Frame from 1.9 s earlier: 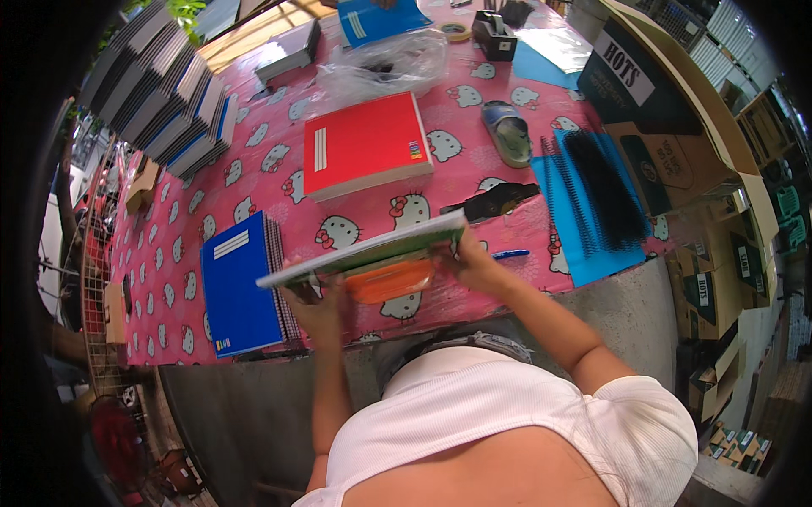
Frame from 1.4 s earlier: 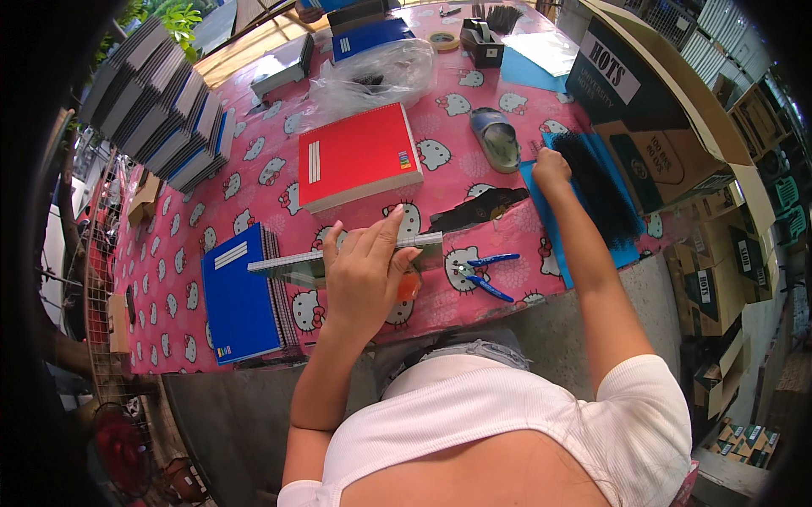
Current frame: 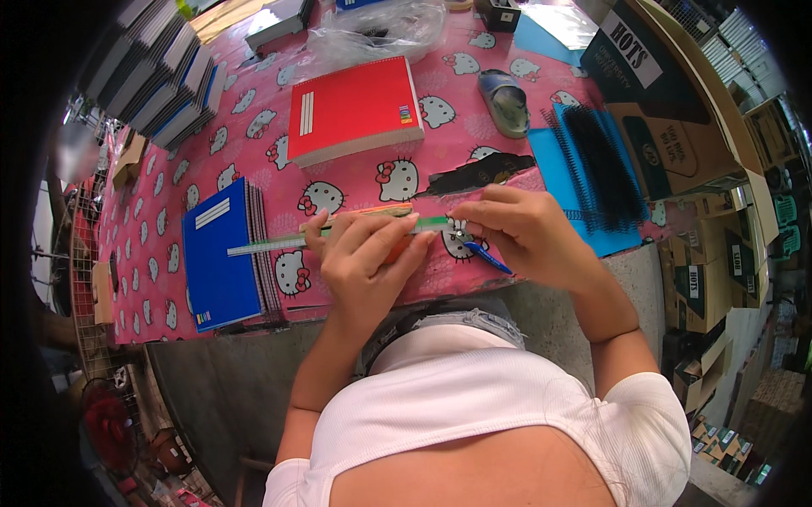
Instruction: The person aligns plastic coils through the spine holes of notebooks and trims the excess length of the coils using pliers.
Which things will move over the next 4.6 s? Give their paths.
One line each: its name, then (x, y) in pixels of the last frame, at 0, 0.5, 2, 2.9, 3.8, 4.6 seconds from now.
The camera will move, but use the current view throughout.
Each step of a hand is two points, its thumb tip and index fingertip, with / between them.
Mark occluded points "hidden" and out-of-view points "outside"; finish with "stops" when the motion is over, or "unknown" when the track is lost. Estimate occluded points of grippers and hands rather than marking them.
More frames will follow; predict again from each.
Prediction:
blue and grey slipper: (504, 103) (504, 103) (504, 103) (516, 123) (425, 153) (442, 141)
black plastic coil: (568, 215) hidden (499, 220) (484, 189) (451, 189) (432, 206)
left hand: (424, 241)/(412, 226) (405, 214)/(397, 194) (413, 233)/(401, 216) (414, 212)/(388, 210) (382, 209)/(361, 194) (375, 217)/(349, 197)
right hand: (477, 230)/(457, 217) (463, 211)/(457, 188) (466, 133)/(469, 118) (483, 165)/(472, 137) (454, 167)/(434, 137) (440, 170)/(409, 141)

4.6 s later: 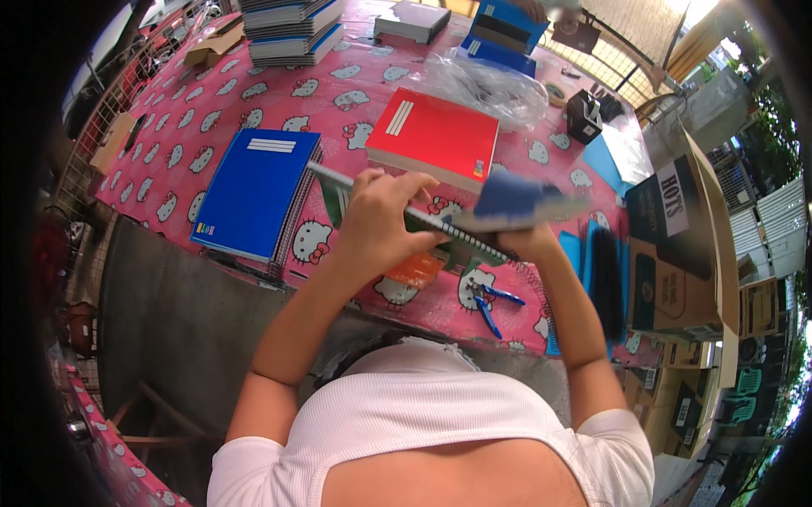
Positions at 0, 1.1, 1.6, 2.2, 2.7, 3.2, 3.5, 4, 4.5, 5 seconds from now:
green notebook: (409, 231) (418, 224) (417, 224) (410, 224) (410, 225) (425, 221) (420, 224) stops
blue and grey slipper: (520, 205) (463, 192) (513, 204) (513, 204) (513, 204) (513, 204) (513, 204) (513, 204) (501, 210) (489, 191)
black plastic coil: (488, 250) (490, 239) (484, 236) (498, 237) (504, 240) (516, 229) (516, 237) (511, 228) (510, 240) (494, 233)
left hand: (439, 234)/(428, 207) (420, 223)/(399, 204) (421, 220)/(401, 204) (419, 228)/(402, 211) (418, 231)/(399, 213) (418, 212)/(401, 192) (416, 216)/(402, 193) (420, 217)/(401, 201) (410, 227)/(399, 200) (411, 216)/(372, 178)
right hand: (494, 227)/(484, 191) (457, 219)/(457, 187) (488, 283)/(499, 262) (516, 272)/(514, 245) (508, 267)/(514, 251) (533, 251)/(529, 230) (528, 250)/(522, 232) (511, 249)/(512, 235) (517, 237)/(526, 206) (488, 209)/(484, 172)

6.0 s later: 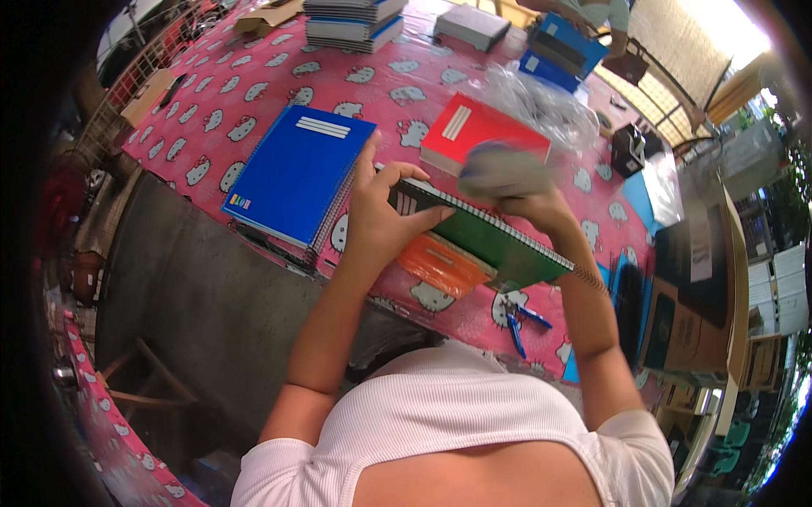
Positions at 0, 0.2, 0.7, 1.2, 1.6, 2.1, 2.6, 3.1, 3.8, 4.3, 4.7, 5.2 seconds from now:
green notebook: (472, 236) (472, 234) (476, 229) (467, 234) (468, 233) (500, 235) (540, 240) (280, 174) (293, 164) stops
red notebook: (485, 134) (485, 134) (485, 134) (485, 134) (485, 134) (485, 134) (485, 134) (485, 134) (485, 134) (489, 151) (490, 156) (503, 164)
blue and grey slipper: (505, 172) (474, 165) (501, 148) (442, 158) (582, 214) (593, 222) stops
blue-handled pliers: (520, 321) (520, 321) (520, 321) (520, 321) (520, 321) (532, 336) (526, 298) (517, 323) stops
black plastic coil: (510, 229) (503, 222) (495, 212) (483, 219) (482, 222) (512, 207) (540, 226) (326, 175) (347, 165) stops
left hand: (444, 212)/(420, 176) (439, 205)/(413, 166) (415, 185)/(392, 148) (392, 186)/(383, 154) (392, 168)/(391, 154) (471, 177)/(463, 157) (537, 227)/(545, 215) (218, 194)/(218, 201) (217, 185)/(223, 180) (452, 249)/(473, 220) (441, 121)/(434, 121) (453, 150)/(437, 132)
right hand: (493, 209)/(476, 176) (490, 198)/(470, 169) (468, 194)/(448, 162) (450, 191)/(439, 159) (579, 242)/(596, 230) (517, 341)/(533, 314) (527, 288)/(530, 262) (508, 207)/(511, 200) (461, 111)/(472, 113) (526, 170)/(535, 180) (534, 169)/(545, 186) (536, 182)/(536, 184)

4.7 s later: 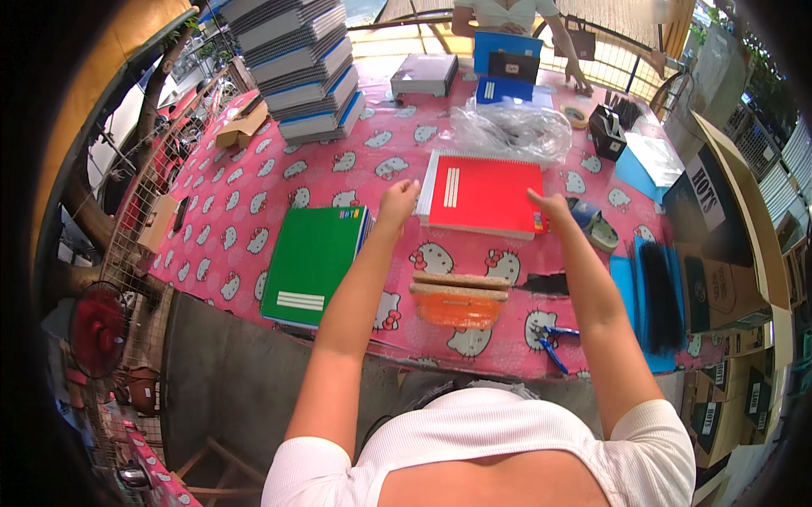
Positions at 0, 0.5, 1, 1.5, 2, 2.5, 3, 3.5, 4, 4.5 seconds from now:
red notebook: (487, 194) (500, 197) (514, 188) (541, 166) (525, 171) (513, 173) (491, 169) (473, 265) (477, 274) (463, 275)
black plastic coil: hidden hidden hidden hidden hidden hidden hidden hidden (638, 259) (605, 267)
left hand: (429, 182)/(425, 182) (450, 203)/(432, 191) (442, 179)/(433, 179) (456, 144)/(472, 150) (452, 153)/(450, 158) (454, 156)/(437, 144) (445, 173)/(437, 163) (408, 263)/(393, 232) (526, 281)/(529, 256) (527, 280)/(521, 273)
right hand: (531, 191)/(547, 202) (536, 204)/(537, 204) (558, 196)/(562, 183) (574, 198)/(575, 189) (563, 197)/(563, 191) (553, 196)/(562, 183) (533, 208)/(539, 184) (516, 297)/(516, 284) (626, 268)/(635, 266) (612, 281)/(613, 267)

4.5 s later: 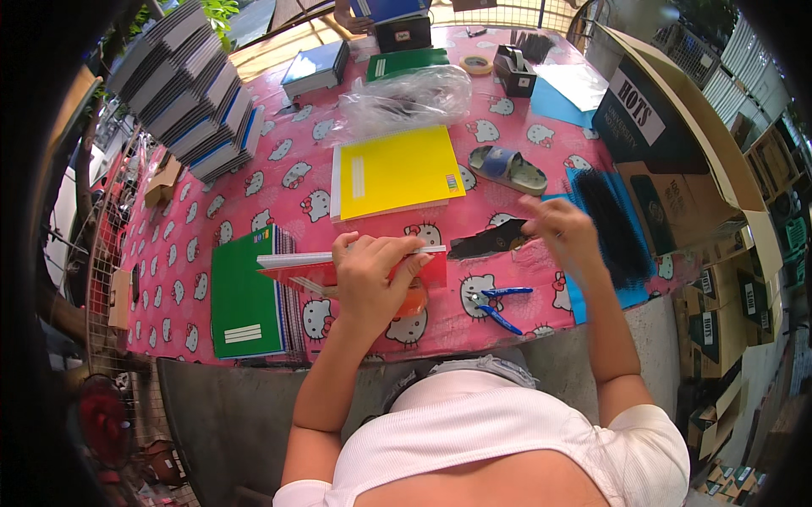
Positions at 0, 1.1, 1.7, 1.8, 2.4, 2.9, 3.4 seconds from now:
blue and grey slipper: (507, 169) (507, 169) (507, 169) (507, 169) (507, 169) (535, 187) (484, 216)
black plastic coil: (527, 213) (550, 245) (528, 243) (529, 246) (543, 247) (506, 260) (497, 261)
left hand: (426, 256)/(418, 250) (433, 281)/(422, 268) (424, 272)/(413, 254) (422, 271)/(412, 253) (420, 274)/(410, 255) (421, 277)/(401, 263) (418, 267)/(405, 257)
right hand: (539, 226)/(536, 211) (471, 285)/(462, 272) (466, 262)/(448, 250) (468, 253)/(452, 237) (470, 251)/(455, 240) (471, 209)/(468, 189) (470, 235)/(457, 213)

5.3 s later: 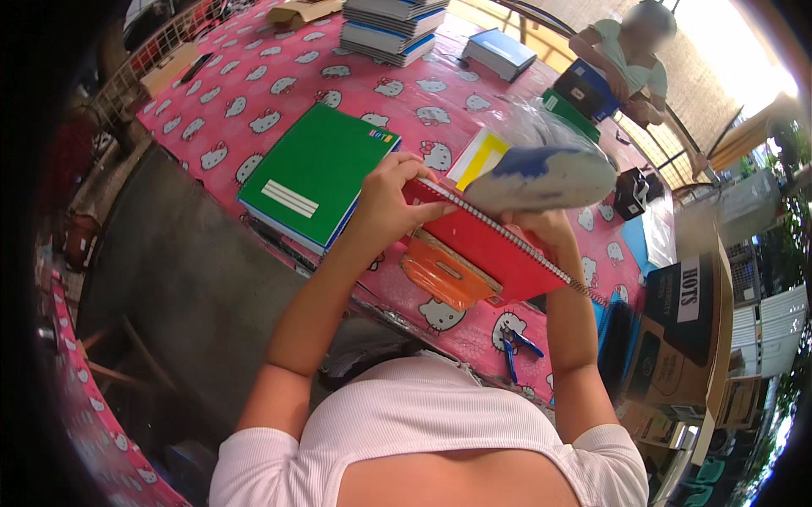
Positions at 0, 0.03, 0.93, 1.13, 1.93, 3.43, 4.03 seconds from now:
red notebook: (482, 245) (481, 245) (482, 236) (488, 240) (585, 290) (316, 168) (315, 168)
blue and grey slipper: (539, 179) (520, 186) (585, 254) stops
blue-handled pliers: (515, 347) (515, 347) (515, 347) (511, 348) (561, 324) (524, 342) (524, 342)
black plastic coil: (510, 236) (499, 233) (502, 222) (509, 216) (592, 278) (356, 193) (357, 190)
left hand: (446, 207)/(431, 177) (443, 207)/(429, 176) (420, 169)/(421, 156) (435, 166)/(433, 157) (539, 268)/(557, 262) (374, 145)/(386, 129) (371, 143)/(382, 128)
right hand: (494, 215)/(480, 187) (491, 213)/(475, 186) (554, 289)/(580, 277) (503, 353)/(528, 337) (541, 337)/(550, 309) (624, 396)/(612, 439) (702, 389)/(695, 374)

